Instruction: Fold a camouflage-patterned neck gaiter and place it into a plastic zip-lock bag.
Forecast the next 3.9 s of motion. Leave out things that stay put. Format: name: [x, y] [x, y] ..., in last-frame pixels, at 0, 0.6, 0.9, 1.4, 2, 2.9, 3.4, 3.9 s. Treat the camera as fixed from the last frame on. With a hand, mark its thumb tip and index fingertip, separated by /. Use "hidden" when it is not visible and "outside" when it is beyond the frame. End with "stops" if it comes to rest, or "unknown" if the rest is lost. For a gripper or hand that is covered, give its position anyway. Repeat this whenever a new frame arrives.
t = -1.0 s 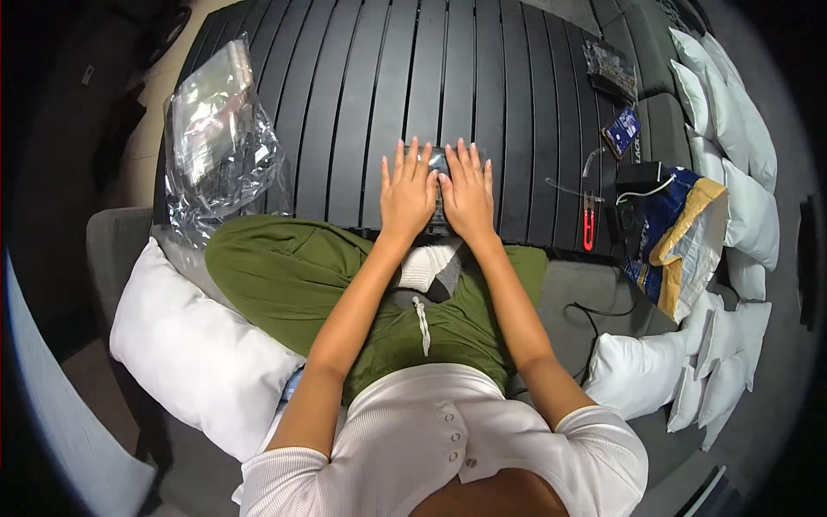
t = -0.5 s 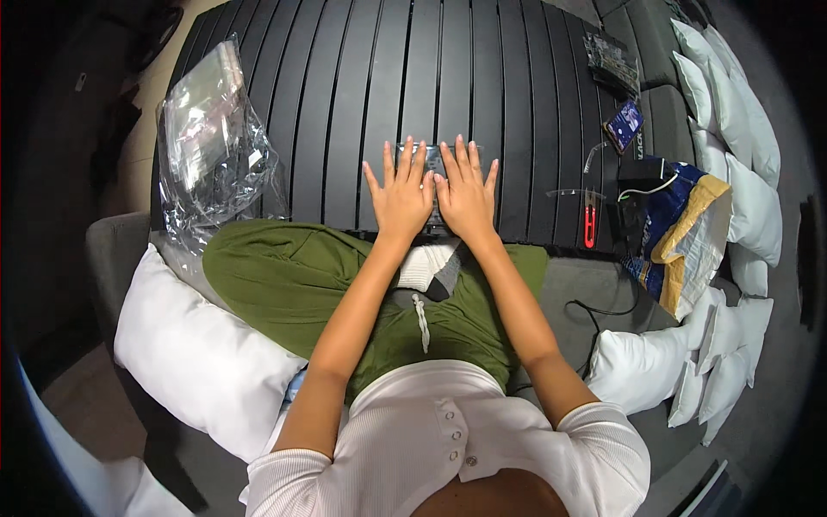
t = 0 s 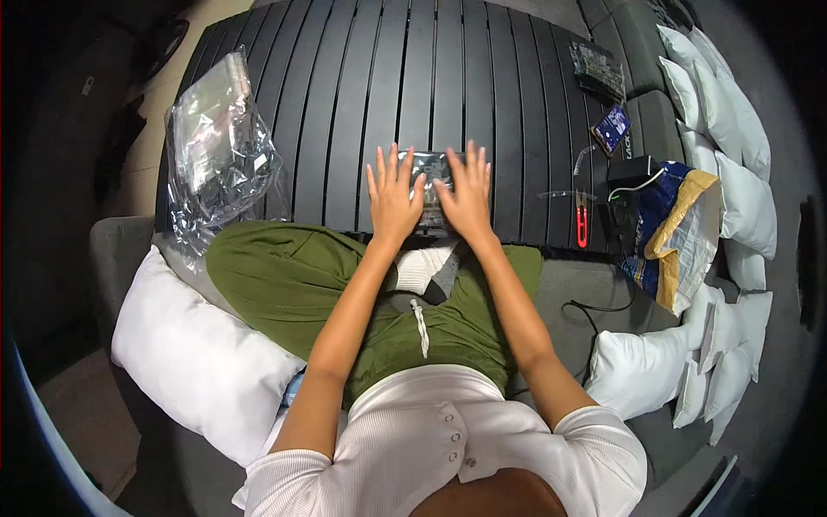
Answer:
camouflage neck gaiter in clear plastic bag: [430, 194] [432, 203] [435, 205] [437, 207] [440, 201] [443, 203] [444, 199] [479, 166]
left hand: [422, 178]/[412, 150] [397, 205]/[384, 190] [400, 203]/[397, 201] [402, 201]/[412, 200] [397, 205]/[398, 188] [412, 213]/[401, 183] [413, 212]/[406, 183] [429, 171]/[443, 152]
right hand: [442, 179]/[450, 151] [472, 189]/[475, 177] [476, 191]/[472, 185] [485, 191]/[474, 180] [475, 210]/[463, 199] [492, 193]/[468, 191] [472, 222]/[462, 199] [503, 200]/[502, 176]

